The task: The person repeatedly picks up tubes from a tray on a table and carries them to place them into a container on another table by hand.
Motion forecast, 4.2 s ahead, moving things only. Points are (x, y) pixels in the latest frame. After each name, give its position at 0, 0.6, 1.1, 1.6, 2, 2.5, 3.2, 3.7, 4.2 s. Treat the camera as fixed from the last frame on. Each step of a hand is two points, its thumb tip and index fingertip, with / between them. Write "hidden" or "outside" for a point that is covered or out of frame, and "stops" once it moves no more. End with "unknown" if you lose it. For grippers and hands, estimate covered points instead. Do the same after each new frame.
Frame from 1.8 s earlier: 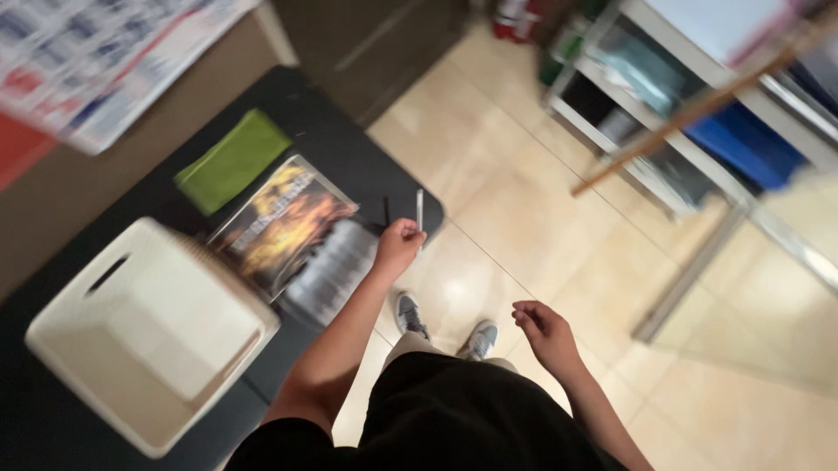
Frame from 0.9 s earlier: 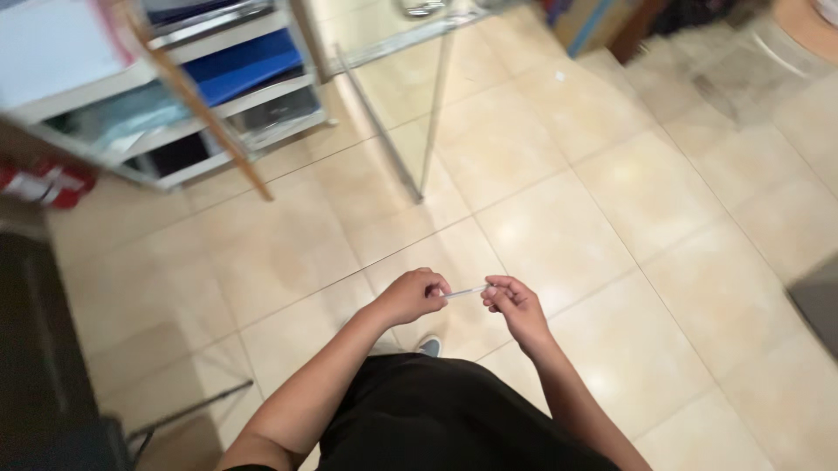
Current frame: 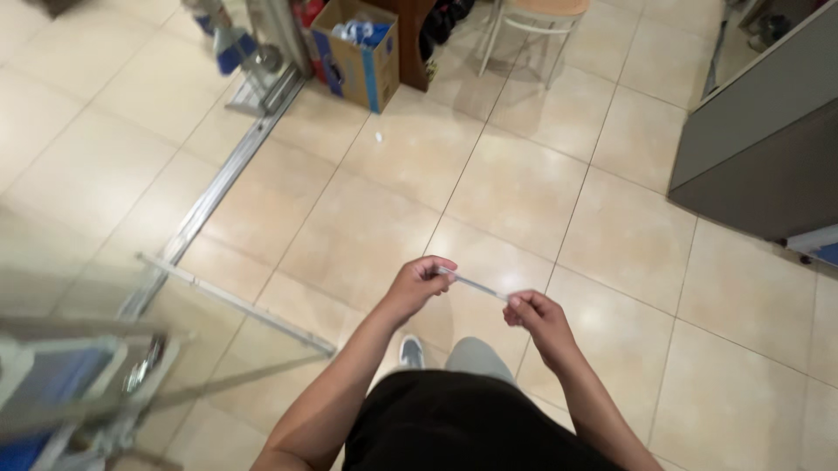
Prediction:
thin translucent pen-like tube: (474, 285) (508, 154) (500, 49) outside outside outside outside outside hidden
left hand: (453, 279)/(456, 271) (479, 131)/(486, 134) (467, 40)/(470, 42) outside outside outside outside outside outside
right hand: (515, 301)/(508, 305) (543, 164)/(535, 165) (537, 50)/(527, 52) outside outside outside outside outside outside

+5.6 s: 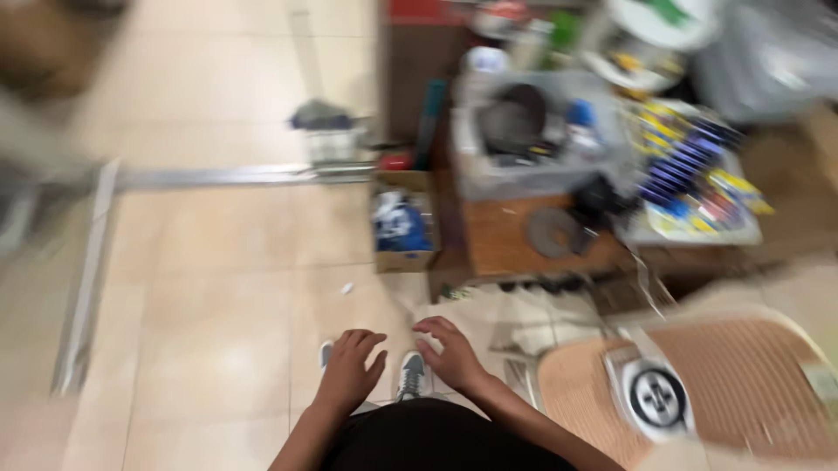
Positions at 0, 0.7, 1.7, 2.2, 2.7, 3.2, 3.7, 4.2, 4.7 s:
left hand: (382, 354)/(381, 336) outside outside outside outside outside outside outside outside
right hand: (419, 344)/(416, 329) outside outside outside outside outside outside outside outside

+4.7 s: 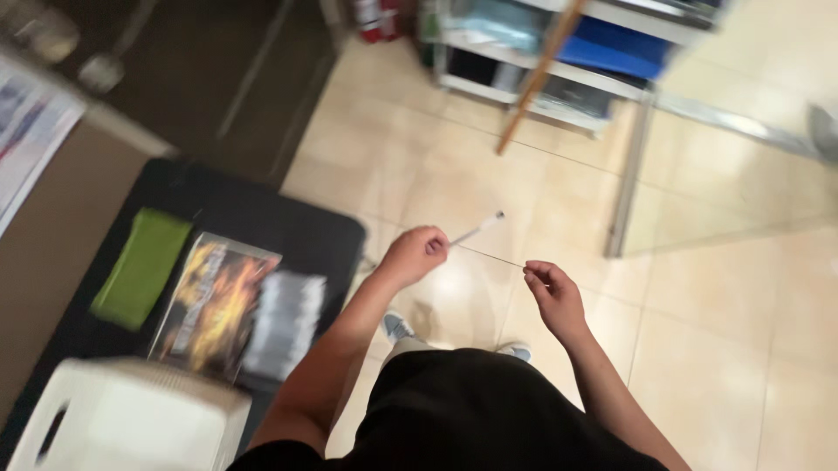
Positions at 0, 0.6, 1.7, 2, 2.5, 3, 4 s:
thin translucent pen-like tube: (469, 234) (723, 328) outside outside outside outside outside
left hand: (444, 249)/(443, 244) (717, 316)/(711, 311) outside outside outside outside outside
right hand: (527, 275)/(526, 264) (756, 359)/(745, 349) outside outside outside outside outside

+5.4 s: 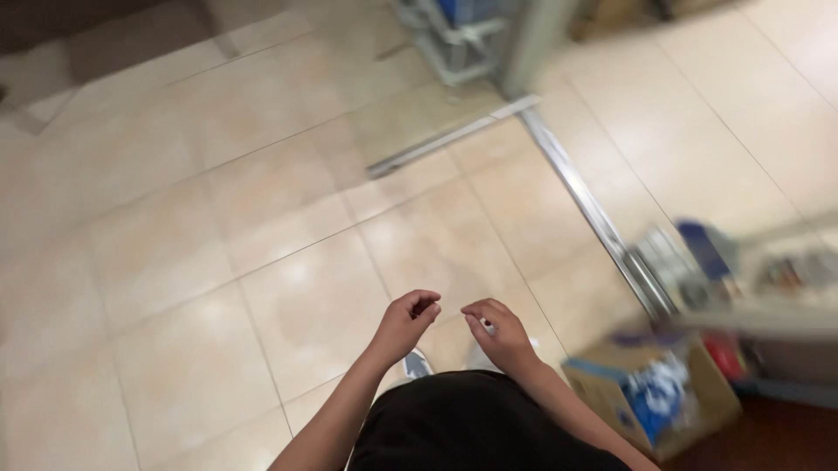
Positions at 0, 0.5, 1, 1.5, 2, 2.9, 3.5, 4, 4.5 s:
left hand: (437, 309)/(438, 301) (284, 228)/(287, 224) (194, 155)/(199, 158) (108, 52)/(115, 56) outside outside outside outside outside
right hand: (468, 319)/(464, 310) (326, 223)/(323, 221) (198, 83)/(194, 85) (148, 25)/(149, 26) outside outside outside outside outside

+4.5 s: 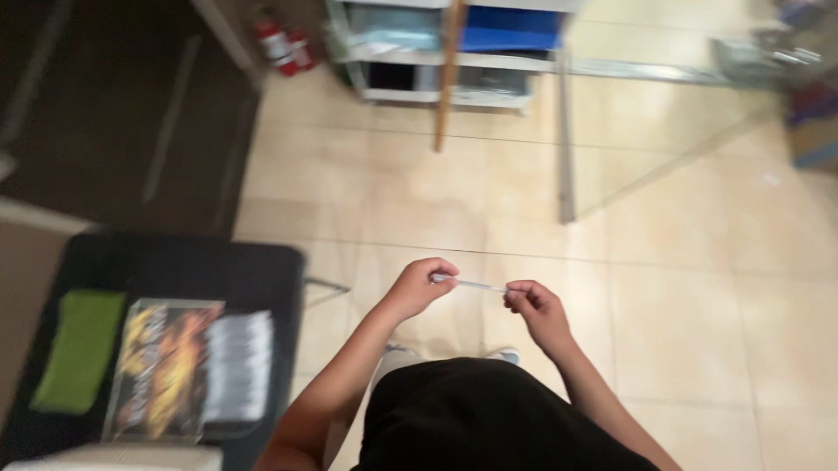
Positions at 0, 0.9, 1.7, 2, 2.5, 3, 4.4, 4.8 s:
thin translucent pen-like tube: (470, 284) outside outside outside outside outside hidden hidden
left hand: (455, 284)/(456, 276) outside outside outside outside outside outside outside
right hand: (512, 294)/(507, 288) outside outside outside outside outside outside outside

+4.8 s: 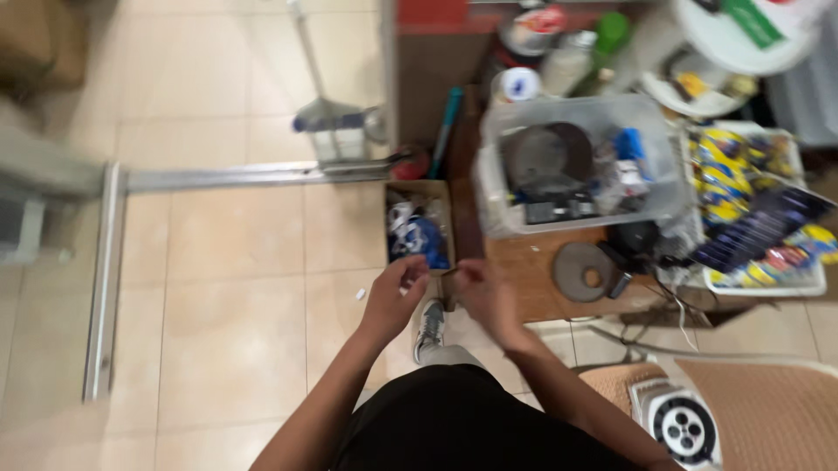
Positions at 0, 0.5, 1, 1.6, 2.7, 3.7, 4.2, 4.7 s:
left hand: (425, 280)/(422, 260) (249, 437)/(247, 427) outside outside outside outside outside outside
right hand: (461, 273)/(464, 263) (279, 405)/(273, 397) outside outside outside outside outside outside

